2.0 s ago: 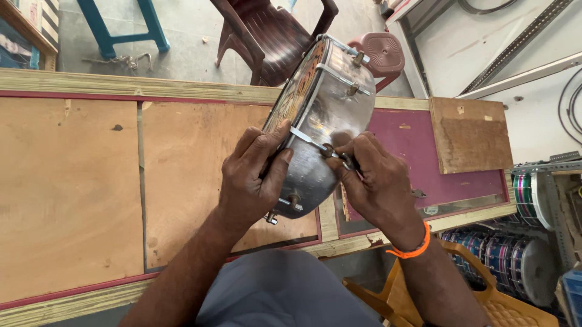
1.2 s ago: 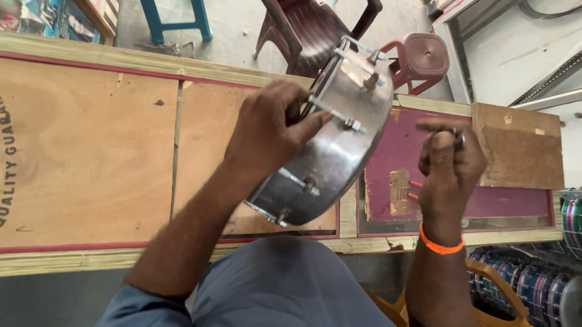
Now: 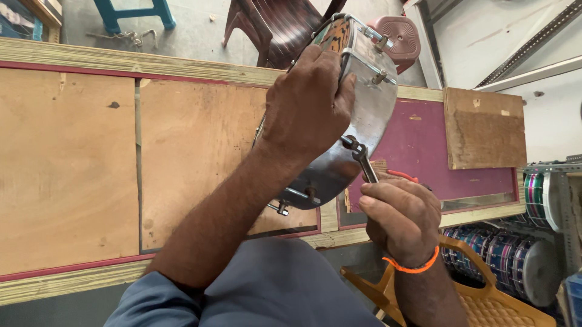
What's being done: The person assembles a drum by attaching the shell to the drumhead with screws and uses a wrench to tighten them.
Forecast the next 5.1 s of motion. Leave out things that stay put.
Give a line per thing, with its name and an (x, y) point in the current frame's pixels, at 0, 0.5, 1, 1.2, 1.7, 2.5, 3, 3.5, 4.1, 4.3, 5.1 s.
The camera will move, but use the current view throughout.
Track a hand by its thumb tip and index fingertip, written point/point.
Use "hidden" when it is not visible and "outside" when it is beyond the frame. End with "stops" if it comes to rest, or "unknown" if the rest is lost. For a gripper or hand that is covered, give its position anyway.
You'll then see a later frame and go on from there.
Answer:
steel drum with printed drumhead: (329, 114) (331, 109) (330, 120) (329, 116) (328, 118) (334, 117) (336, 114) (333, 131) (332, 139) (334, 113) (324, 110)
silver open-ended wrench: (368, 170) (360, 176) (414, 126) (383, 182) (386, 136) (401, 192) (339, 195) (454, 132) (402, 133) (401, 138) (375, 160)
left hand: (351, 76)/(334, 69) (355, 75)/(337, 70) (352, 91)/(339, 88) (350, 88)/(336, 83) (351, 91)/(339, 87) (348, 95)/(337, 88) (350, 94)/(338, 89) (334, 122)/(324, 115) (305, 155)/(305, 133) (293, 161)/(291, 141) (300, 121)/(300, 89)
right hand: (365, 193)/(369, 199) (327, 189)/(321, 192) (424, 112)/(417, 105) (384, 197)/(385, 197) (405, 116)/(401, 112) (385, 234)/(385, 223) (319, 207)/(320, 208) (449, 104)/(452, 100) (379, 111)/(384, 106) (372, 118)/(382, 112) (343, 143)/(359, 128)

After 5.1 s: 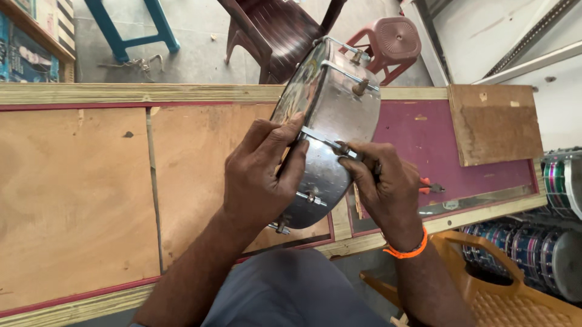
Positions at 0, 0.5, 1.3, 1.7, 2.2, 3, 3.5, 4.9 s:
silver open-ended wrench: (377, 173) (386, 166) (386, 172) (387, 171) (385, 174) (381, 172) (379, 173) (418, 185)
left hand: (301, 143)/(298, 114) (308, 146)/(304, 113) (305, 145)/(301, 112) (308, 146)/(304, 113) (307, 145)/(303, 112) (306, 143)/(305, 111) (305, 146)/(304, 114) (313, 148)/(301, 119)
right hand: (345, 159)/(359, 143) (355, 153)/(363, 135) (349, 157)/(364, 137) (355, 152)/(366, 141) (354, 155)/(368, 137) (352, 154)/(358, 141) (348, 160)/(359, 142) (428, 187)/(451, 173)

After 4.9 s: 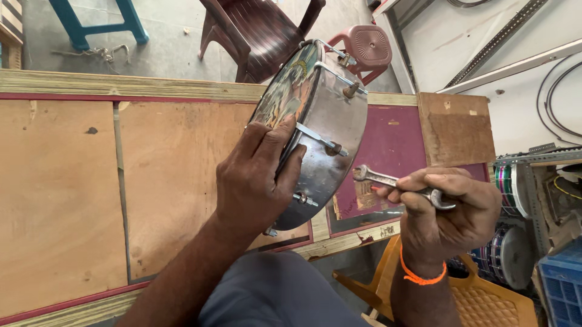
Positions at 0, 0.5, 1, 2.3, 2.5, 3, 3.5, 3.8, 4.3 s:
silver open-ended wrench: (404, 186) (351, 182) (367, 129) (359, 187) (340, 182) (394, 120) (362, 162) (402, 118) (372, 159)
left hand: (301, 148)/(291, 118) (300, 147)/(292, 117) (301, 151)/(293, 121) (288, 140)/(287, 112) (290, 143)/(288, 114) (291, 145)/(290, 118) (297, 144)/(297, 116) stops
right hand: (413, 188)/(435, 175) (328, 208)/(336, 203) (378, 111)/(384, 86) (343, 209)/(355, 207) (317, 198)/(317, 204) (393, 115)/(387, 117) (367, 160)/(367, 168) (412, 107)/(408, 109) (373, 155)/(376, 162)

